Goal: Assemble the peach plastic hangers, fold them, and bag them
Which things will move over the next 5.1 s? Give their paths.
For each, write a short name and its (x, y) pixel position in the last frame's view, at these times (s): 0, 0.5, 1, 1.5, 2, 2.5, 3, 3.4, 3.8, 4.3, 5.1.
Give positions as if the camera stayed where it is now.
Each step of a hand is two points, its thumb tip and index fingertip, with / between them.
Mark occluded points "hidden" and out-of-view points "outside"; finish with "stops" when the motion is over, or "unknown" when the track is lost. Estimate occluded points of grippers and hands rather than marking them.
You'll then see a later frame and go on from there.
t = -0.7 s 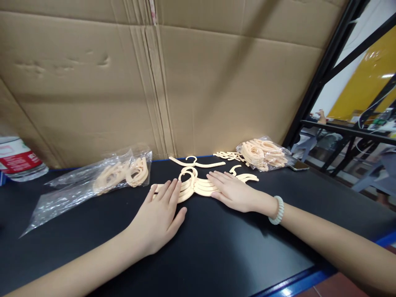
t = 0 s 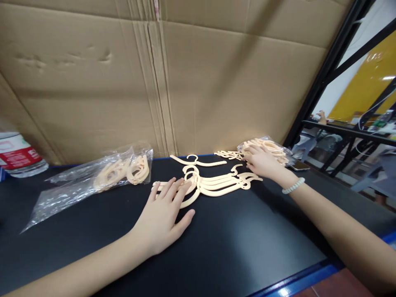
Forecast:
peach plastic folding hanger: (195, 163) (195, 163) (195, 163) (195, 163) (195, 163) (195, 163) (198, 162) (196, 145) (166, 179) (167, 189) (167, 191)
left hand: (190, 209)/(191, 186) (189, 208)/(191, 190) (188, 208)/(191, 191) (188, 208)/(191, 190) (189, 204)/(192, 190) (180, 201)/(188, 204) (184, 205)/(194, 204) (185, 191)/(188, 183) (182, 184)/(191, 173) (187, 188)/(199, 187) (188, 191)/(199, 190)
right hand: (248, 162)/(242, 161) (248, 161)/(245, 163) (249, 161)/(244, 163) (241, 159)/(238, 160) (232, 158)/(228, 161) (224, 164)/(222, 163) (224, 161)/(224, 164) (230, 152)/(230, 154) (215, 178)/(215, 178) (229, 165)/(218, 166) (226, 168)/(221, 147)

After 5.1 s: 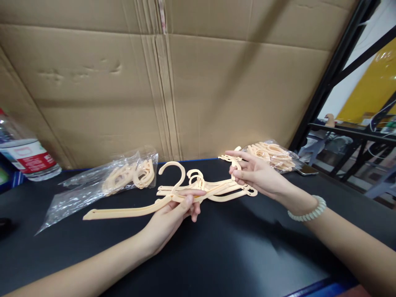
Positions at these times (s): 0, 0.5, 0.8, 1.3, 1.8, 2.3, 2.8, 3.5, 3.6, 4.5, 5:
peach plastic folding hanger: (173, 196) (173, 198) (174, 200) (175, 204) (177, 202) (170, 192) (206, 208) (207, 208) (212, 205) (199, 181) (202, 178)
peach plastic folding hanger: (206, 196) (206, 196) (206, 196) (206, 196) (206, 196) (206, 196) (206, 196) (206, 196) (211, 197) (199, 177) (202, 174)
peach plastic folding hanger: (205, 190) (205, 190) (205, 190) (205, 190) (205, 190) (205, 190) (205, 190) (205, 190) (205, 190) (199, 175) (202, 171)
peach plastic folding hanger: (204, 186) (204, 186) (204, 186) (204, 186) (204, 186) (204, 186) (204, 186) (204, 186) (204, 186) (199, 172) (202, 169)
peach plastic folding hanger: (203, 183) (203, 183) (203, 183) (203, 183) (203, 183) (203, 183) (203, 183) (203, 183) (203, 183) (199, 170) (202, 167)
peach hooked hanger extension: (236, 162) (239, 154) (241, 161) (235, 169) (232, 168) (240, 165) (256, 202) hidden hidden hidden hidden
left hand: (193, 196)/(204, 195) (194, 197)/(205, 195) (195, 201)/(206, 198) (200, 205)/(208, 204) (199, 204)/(207, 202) (193, 190)/(202, 196) (205, 231)/(220, 217) (195, 220)/(189, 224) (192, 219)/(186, 223) (189, 194)/(191, 178) (183, 191)/(187, 177)
right hand: (231, 173)/(225, 152) (230, 173)/(231, 161) (233, 181)/(233, 176) (230, 188)/(232, 189) (221, 190)/(230, 185) (235, 162)/(235, 170) (244, 159)/(247, 163) (242, 217)/(247, 208) (242, 216)/(247, 204) (219, 185)/(213, 173) (225, 179)/(217, 170)

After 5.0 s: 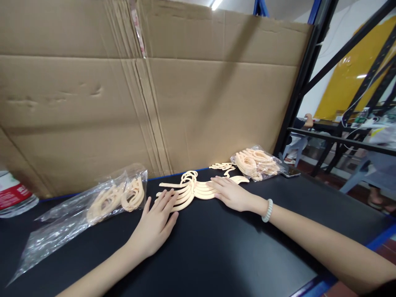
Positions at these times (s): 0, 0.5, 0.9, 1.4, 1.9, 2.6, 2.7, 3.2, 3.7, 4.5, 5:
peach plastic folding hanger: (194, 194) (198, 192) (198, 192) (198, 192) (198, 192) (198, 192) (198, 192) (198, 192) (197, 194) (212, 186) (218, 179)
peach hooked hanger extension: hidden hidden hidden hidden hidden hidden hidden (197, 198) (179, 203) (147, 202) (149, 201)
left hand: (175, 212)/(178, 195) (174, 210)/(180, 195) (174, 211)/(181, 196) (173, 212)/(182, 198) (182, 237)/(197, 235) (192, 243)/(203, 244) (194, 244)/(203, 241) (187, 219)/(189, 207) (188, 220)/(187, 220) (171, 202)/(169, 204) (168, 201)/(165, 206)
right hand: (216, 194)/(208, 184) (220, 190)/(212, 181) (218, 191)/(211, 182) (220, 183)/(214, 180) (223, 179)/(223, 175) (219, 175)/(219, 167) (221, 171)/(219, 163) (216, 179)/(203, 180) (210, 198)/(202, 191) (214, 191)/(213, 190) (218, 185)/(216, 185)

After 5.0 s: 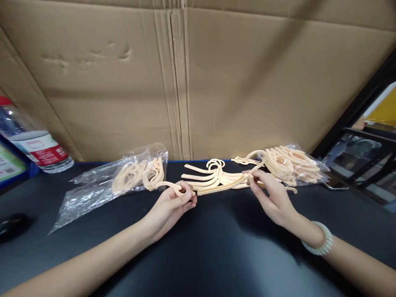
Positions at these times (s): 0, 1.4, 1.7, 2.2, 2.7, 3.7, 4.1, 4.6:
peach plastic folding hanger: (249, 176) (250, 182) (250, 182) (248, 186) (243, 181) (227, 214) (227, 213) (217, 211)
peach hooked hanger extension: (290, 189) (286, 188) (286, 188) (289, 193) (299, 207) (284, 198) (288, 196) hidden
peach hooked hanger extension: (173, 186) (175, 185) (175, 185) (172, 185) (169, 190) (157, 234) (157, 228) (144, 226)
left hand: (194, 192)/(189, 196) (196, 196)/(190, 201) (196, 197)/(189, 201) (197, 200)/(185, 200) (198, 196)/(186, 198) (223, 272)/(210, 279) (209, 252)/(213, 243) (178, 241)/(191, 237)
right hand: (252, 183)/(248, 183) (250, 190)/(242, 186) (250, 190)/(241, 184) (250, 194)/(241, 187) (246, 190)/(245, 178) (236, 208)/(233, 211) (244, 204)/(239, 199) (250, 218)/(248, 217)

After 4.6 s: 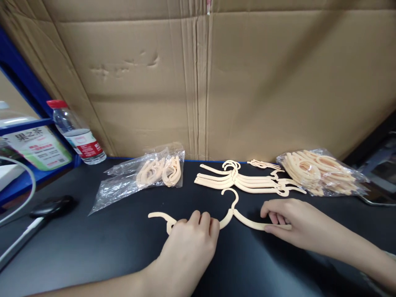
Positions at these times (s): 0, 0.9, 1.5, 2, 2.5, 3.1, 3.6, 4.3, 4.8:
peach plastic folding hanger: (233, 211) (229, 197) (231, 190) stops
peach hooked hanger extension: (164, 217) (166, 212) (169, 205) (173, 196) stops
peach hooked hanger extension: hidden hidden hidden hidden hidden hidden hidden (279, 161) (246, 200)
left hand: (195, 236)/(207, 233) (241, 275)/(248, 241) (226, 254)/(239, 224) (227, 255)/(238, 224) (229, 256)/(241, 228) (229, 255)/(241, 228) (229, 254)/(241, 227) (229, 250)/(241, 231) (228, 217)/(228, 200)
right hand: (269, 223)/(267, 222) (266, 213)/(271, 217) (264, 202)/(268, 205) (268, 199)/(268, 201) (289, 170)/(283, 173) (288, 173)/(280, 172) (291, 176)/(279, 174) (289, 164)/(278, 161) (275, 200)/(259, 188)

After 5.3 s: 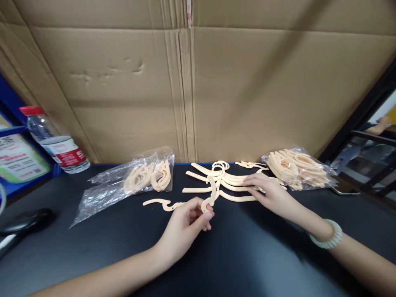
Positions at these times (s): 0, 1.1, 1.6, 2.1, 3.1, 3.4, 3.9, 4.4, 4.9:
peach plastic folding hanger: (220, 182) (250, 167) (259, 173) (257, 178) (243, 177) (237, 167) (239, 165) (227, 200) (223, 196)
peach hooked hanger extension: (211, 198) (178, 189) (185, 188) (188, 188) (180, 189) (175, 195) (171, 197) (160, 229) (159, 208)
left hand: (216, 212)/(211, 218) (203, 197)/(198, 201) (201, 196)/(199, 200) (203, 200)/(200, 203) (205, 201)/(193, 204) (203, 197)/(191, 204) (228, 261)/(235, 272) (219, 257)/(231, 253) (216, 245)/(223, 223)
right hand: (247, 188)/(240, 188) (263, 180)/(261, 180) (269, 182)/(274, 184) (267, 183)/(271, 185) (264, 182)/(266, 183) (262, 182)/(260, 181) (260, 182)/(259, 185) (253, 210)/(258, 212) (251, 204)/(244, 200)

